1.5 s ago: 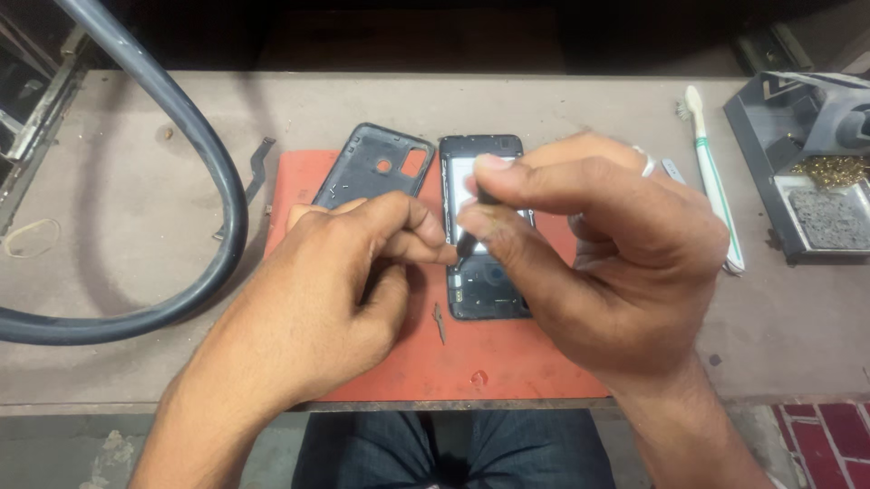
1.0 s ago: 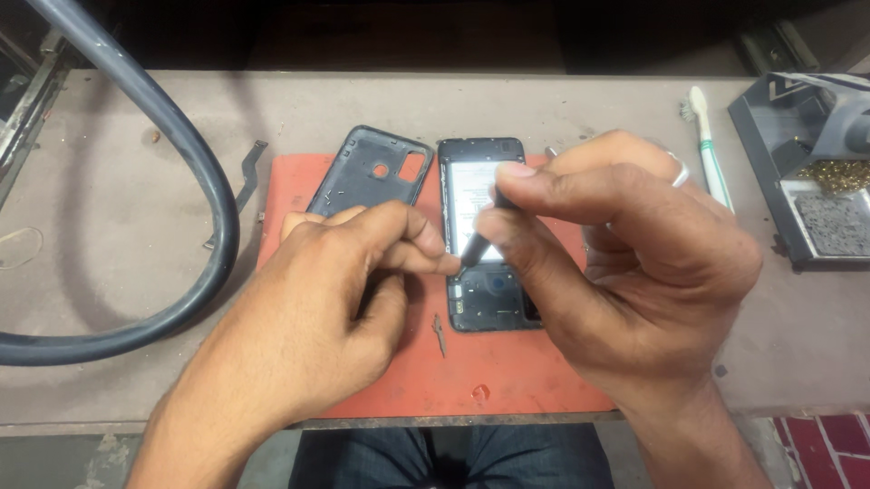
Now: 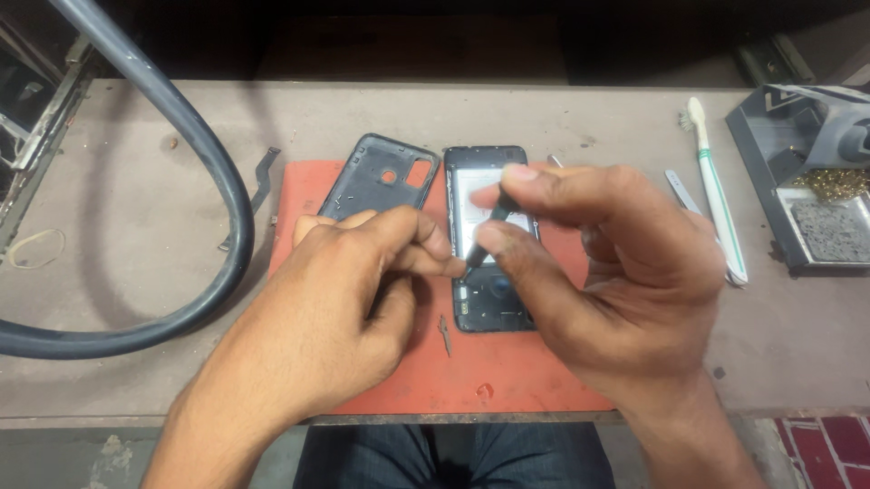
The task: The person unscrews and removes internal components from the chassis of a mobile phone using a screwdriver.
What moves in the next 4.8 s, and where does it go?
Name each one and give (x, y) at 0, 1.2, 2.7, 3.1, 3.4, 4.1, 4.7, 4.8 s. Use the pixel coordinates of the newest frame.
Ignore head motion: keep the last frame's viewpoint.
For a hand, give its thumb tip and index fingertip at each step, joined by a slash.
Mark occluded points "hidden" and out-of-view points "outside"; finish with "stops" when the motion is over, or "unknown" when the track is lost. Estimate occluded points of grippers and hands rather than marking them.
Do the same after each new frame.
black and blue precision screwdriver: (491, 227) (531, 197) (623, 200) (642, 199) (662, 196) (663, 198) (661, 202) (661, 211)
left hand: (401, 284)/(439, 262) (384, 256)/(412, 229) (339, 182)/(323, 188) (418, 239)/(398, 242) (468, 251)/(466, 247) (510, 297)/(489, 294) (522, 296)/(498, 295) (521, 293)/(503, 287)
right hand: (497, 244)/(522, 195) (509, 237)/(582, 124) (594, 232)/(710, 117) (611, 221)/(740, 120) (622, 214)/(768, 138) (627, 220)/(768, 128) (623, 222)/(771, 110) (625, 242)/(763, 136)

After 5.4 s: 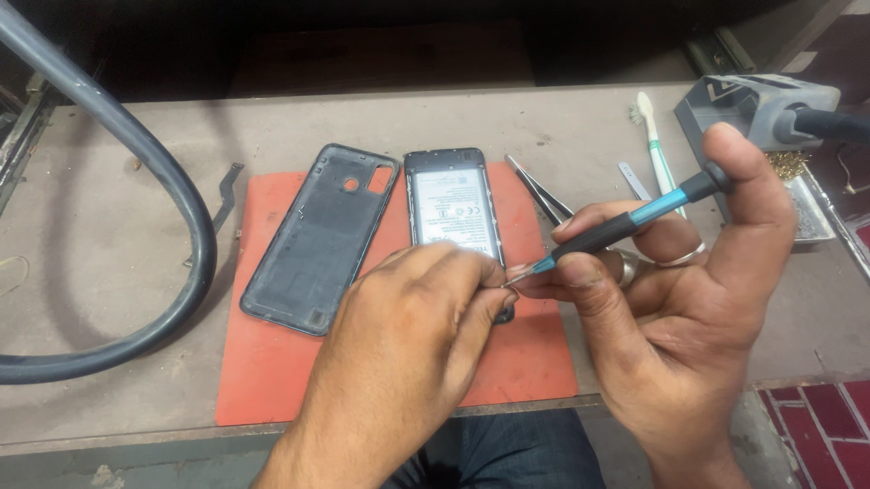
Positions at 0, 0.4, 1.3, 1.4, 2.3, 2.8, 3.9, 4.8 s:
black and blue precision screwdriver: (620, 227) (626, 225) (600, 262) (598, 263) (589, 273) (633, 264) (652, 263) (650, 262)
left hand: (504, 297)/(487, 299) (513, 293)/(494, 289) (458, 332)/(514, 314) (457, 336)/(512, 314) (448, 335)/(509, 323) (502, 364)/(506, 353) (501, 305)/(488, 282) (515, 298)/(497, 277)
right hand: (573, 255)/(720, 143) (574, 257)/(728, 141) (561, 292)/(668, 180) (562, 301)/(664, 195) (556, 308)/(657, 206) (592, 288)/(713, 185) (613, 285)/(746, 185) (595, 278)/(747, 192)

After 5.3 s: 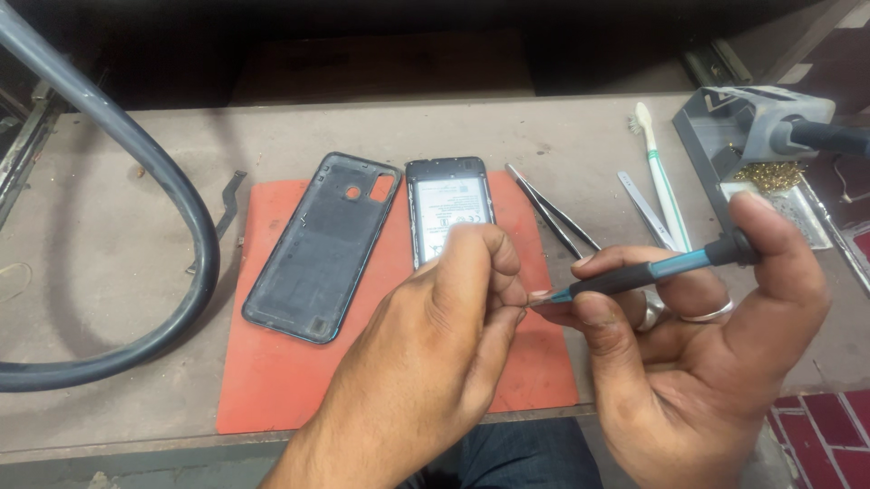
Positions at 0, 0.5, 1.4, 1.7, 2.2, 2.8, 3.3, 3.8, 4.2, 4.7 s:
black and blue precision screwdriver: (644, 273) (639, 270) (594, 285) (592, 281) (585, 278) (586, 277) (569, 267) (552, 253) (547, 257) (557, 253)
left hand: (513, 308)/(498, 280) (503, 293)/(508, 248) (447, 302)/(498, 258) (445, 303)/(501, 257) (448, 309)/(507, 251) (448, 310)/(503, 254) (449, 307)/(503, 255) (439, 306)/(493, 250) (441, 303)/(493, 255) (445, 302)/(498, 248)
right hand: (584, 287)/(739, 207) (586, 290)/(728, 217) (553, 304)/(658, 236) (555, 306)/(655, 234) (557, 299)/(647, 214) (559, 299)/(650, 215) (552, 295)/(619, 189) (535, 269)/(575, 177) (534, 259)/(573, 179) (549, 253)/(584, 182)

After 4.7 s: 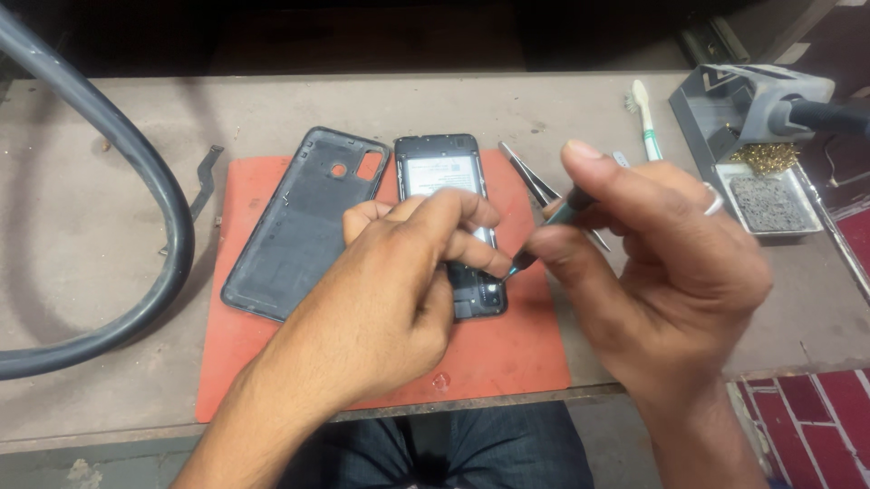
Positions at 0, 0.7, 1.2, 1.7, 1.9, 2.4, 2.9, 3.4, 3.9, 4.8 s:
left hand: (435, 280)/(491, 224) (477, 288)/(498, 213) (478, 288)/(493, 214) (478, 286)/(494, 210) (480, 286)/(491, 212) (477, 287)/(493, 211) (476, 287)/(491, 212) (473, 290)/(497, 223) (447, 285)/(442, 265) (436, 286)/(433, 254)
right hand: (543, 228)/(580, 152) (570, 220)/(588, 164) (572, 218)/(597, 169) (576, 217)/(601, 173) (578, 218)/(597, 181) (573, 220)/(606, 178) (592, 224)/(608, 189) (594, 218)/(614, 181) (585, 220)/(601, 188) (577, 224)/(602, 186)

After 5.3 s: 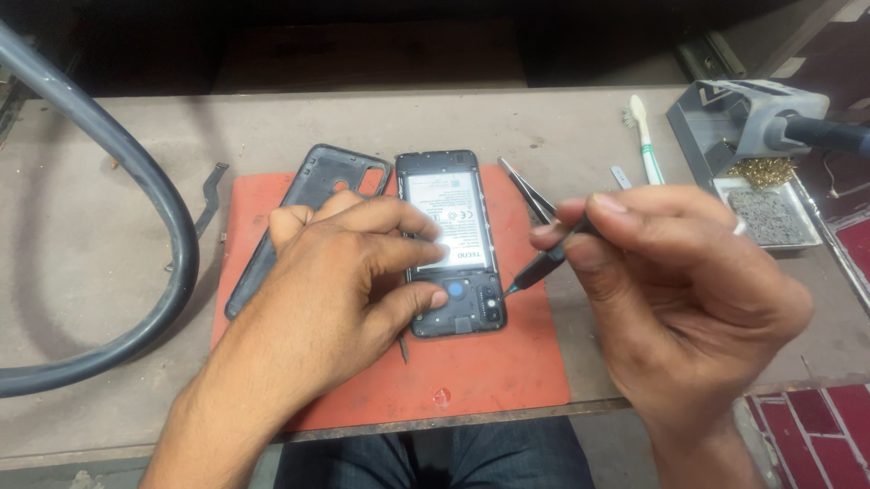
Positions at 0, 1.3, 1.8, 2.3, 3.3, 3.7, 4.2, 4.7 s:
black and blue precision screwdriver: (556, 253) (545, 244) (572, 217) (571, 220) (579, 219) (585, 215) (600, 202) (609, 204)
left hand: (439, 300)/(436, 265) (436, 302)/(433, 269) (412, 265)/(416, 222) (278, 214)/(285, 192) (366, 210)/(339, 217) (409, 253)/(415, 246) (433, 246)/(429, 249) (461, 254)/(463, 251)
right hand: (578, 237)/(597, 210) (537, 256)/(584, 186) (540, 238)/(629, 156) (544, 238)/(642, 143) (550, 234)/(658, 138) (557, 229)/(656, 138) (575, 220)/(680, 132) (583, 214)/(702, 128)

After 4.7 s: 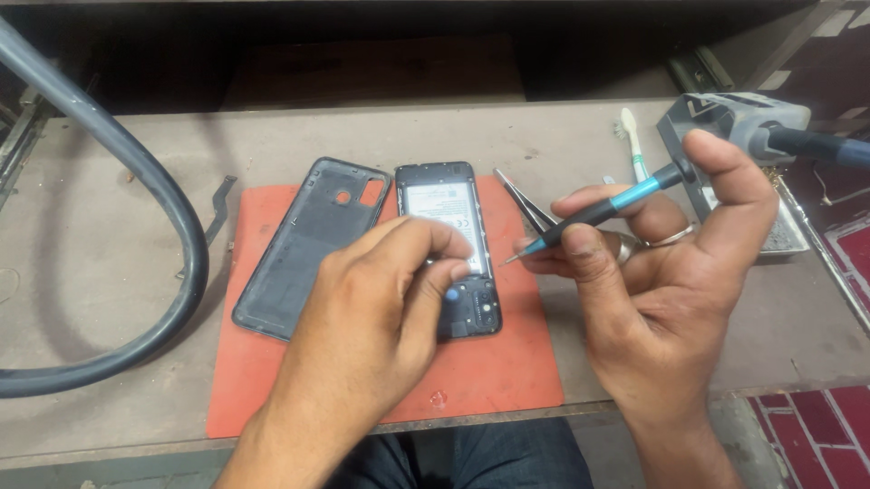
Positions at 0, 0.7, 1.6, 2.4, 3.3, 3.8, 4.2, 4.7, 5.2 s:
black and blue precision screwdriver: (600, 212) (615, 216) (629, 221) (550, 228) (528, 234) (525, 227) (531, 235) (530, 233) (536, 239)
left hand: (458, 261)/(459, 257) (486, 267)/(493, 260) (497, 269)/(505, 264) (428, 305)/(487, 281) (441, 293)/(482, 268) (456, 298)/(483, 276) stops
right hand: (575, 221)/(687, 139) (558, 243)/(700, 139) (561, 242)/(722, 169) (519, 259)/(585, 155) (518, 252)/(545, 171) (530, 230)/(538, 156) (518, 232)/(549, 159) (532, 243)/(550, 173) (524, 233)/(554, 163)

